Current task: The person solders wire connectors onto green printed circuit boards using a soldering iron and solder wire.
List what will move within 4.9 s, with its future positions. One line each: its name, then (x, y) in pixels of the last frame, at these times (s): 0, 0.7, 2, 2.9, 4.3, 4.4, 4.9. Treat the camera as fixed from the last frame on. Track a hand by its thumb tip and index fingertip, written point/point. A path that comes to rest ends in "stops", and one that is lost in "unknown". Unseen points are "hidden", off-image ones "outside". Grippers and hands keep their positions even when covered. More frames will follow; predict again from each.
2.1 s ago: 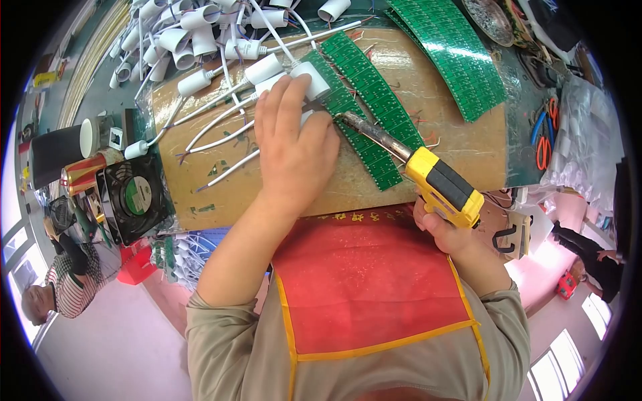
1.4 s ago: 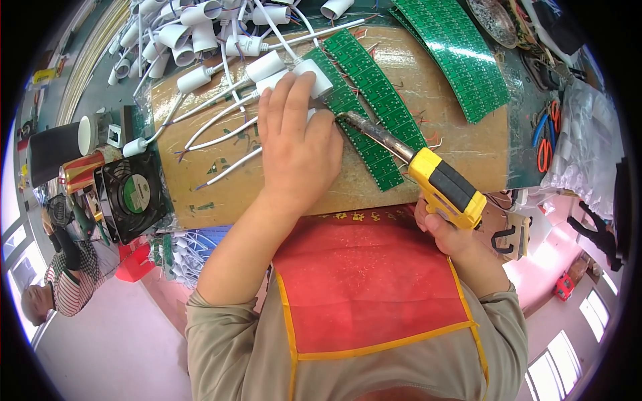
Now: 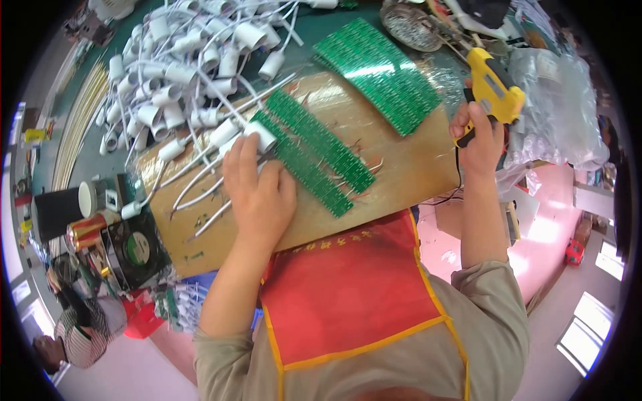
yellow soldering gun: (492, 88) (425, 153) (424, 146) (427, 151) (417, 207) stops
white socket with wire: (263, 167) (246, 161) stops
white socket with wire: hidden hidden hidden (288, 205) (279, 173) stops
left hand: (279, 170)/(277, 165) (252, 199)/(244, 180) (206, 134)/(222, 102) (289, 222)/(296, 211) (289, 182)/(292, 171) stops
right hand: (467, 104)/(462, 84) (412, 188)/(389, 146) (408, 181)/(391, 145) (411, 188)/(390, 147) (398, 241)/(391, 225) stops

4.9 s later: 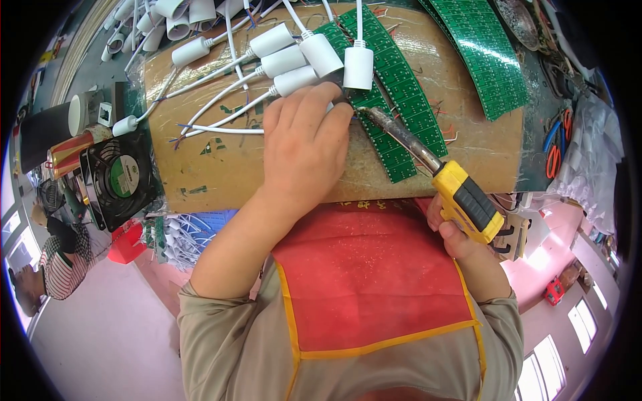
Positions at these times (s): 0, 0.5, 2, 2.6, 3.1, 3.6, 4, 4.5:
yellow soldering gun: (462, 198) (468, 205) (457, 204) (457, 205) (472, 207) (496, 190) (495, 177) (477, 172)
white socket with wire: (329, 107) (328, 107) hidden hidden hidden (331, 107) (328, 110) (323, 87)
left hand: (339, 120)/(349, 109) (339, 120)/(350, 109) (339, 121)/(344, 112) (342, 123)/(348, 112) (345, 122)/(348, 112) (344, 122)/(349, 111) (343, 123)/(349, 111) (316, 108)/(307, 84)
right hand: (436, 230)/(433, 205) (449, 245)/(437, 215) (430, 232)/(435, 223) (425, 230)/(433, 222) (439, 236)/(441, 224) (465, 227)/(455, 159) (469, 218)/(449, 151) (451, 213)/(435, 137)

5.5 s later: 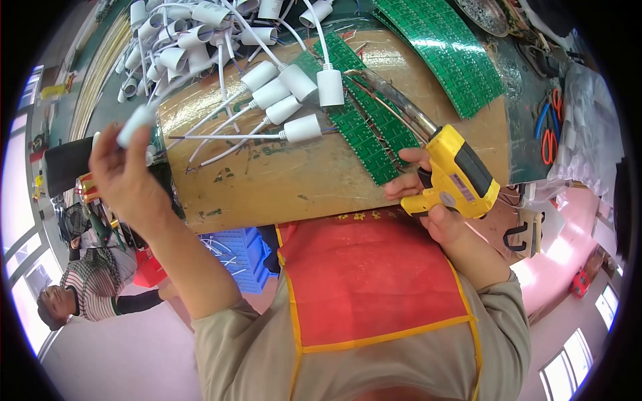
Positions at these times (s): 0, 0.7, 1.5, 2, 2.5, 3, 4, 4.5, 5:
yellow soldering gun: (455, 170) (457, 169) (454, 175) (453, 198) (448, 207) (452, 204) (458, 201) stops
white socket with wire: (135, 126) (148, 173) (308, 150) (309, 142) (315, 139) stops
left hand: (144, 125)/(121, 123) (183, 149)/(149, 152) (317, 157)/(322, 147) (328, 148)/(329, 139) (329, 148)/(334, 138) stops
right hand: (434, 212)/(415, 153) (437, 212)/(419, 150) (432, 219)/(421, 155) (429, 240)/(419, 187) (426, 239)/(423, 218) (432, 237)/(432, 220) (433, 234)/(426, 204) (440, 235)/(429, 210) (440, 234)/(427, 211)

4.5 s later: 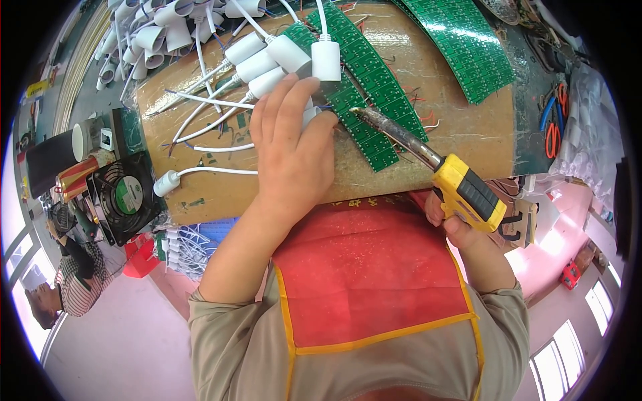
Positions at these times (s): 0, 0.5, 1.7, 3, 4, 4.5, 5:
yellow soldering gun: (463, 189) (463, 190) (460, 193) (500, 171) (491, 160) stops
white socket with wire: (167, 182) (167, 182) (167, 182) (167, 182) (163, 185) (315, 128) (308, 171)
left hand: (323, 129)/(330, 117) (324, 130)/(329, 117) (332, 130)/(332, 120) (331, 125)/(332, 120) (235, 183)/(245, 161) (191, 161)/(164, 128) (291, 192)/(295, 174)
right hand: (441, 226)/(429, 198) (441, 225)/(427, 199) (435, 224)/(432, 208) (477, 211)/(462, 139) (470, 200)/(454, 134) stops

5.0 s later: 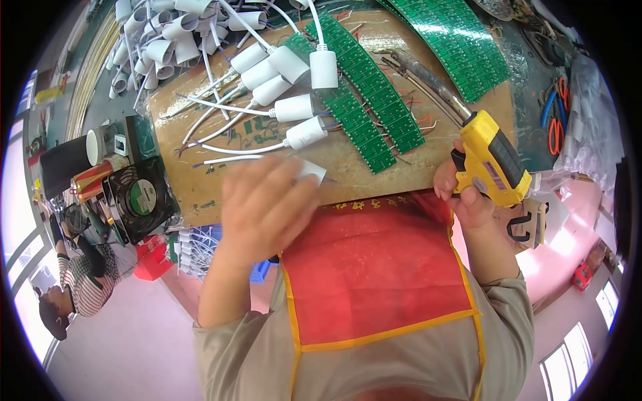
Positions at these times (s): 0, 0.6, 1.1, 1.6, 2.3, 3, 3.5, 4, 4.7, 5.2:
yellow soldering gun: (490, 156) (489, 158) (463, 209) (455, 212) (457, 207) (454, 207) (463, 207) stops
white socket with wire: (310, 173) (316, 160) (330, 141) (327, 138) (328, 139) (326, 139) (326, 139) (323, 137) hidden hidden
left hand: (296, 194)/(298, 176) (320, 169)/(328, 160) (338, 147)/(338, 143) (337, 144)/(339, 135) (338, 144)/(340, 137) (335, 144)/(340, 137) (338, 145)/(338, 138) (336, 143)/(337, 134) stops
right hand: (467, 197)/(450, 131) (467, 199)/(448, 133) (439, 243)/(434, 221) (434, 241)/(436, 231) (433, 234)/(438, 230) (432, 232)/(435, 230) (436, 234)/(436, 229) (438, 228)/(436, 216) (436, 229)/(433, 214) (434, 234)/(429, 200)

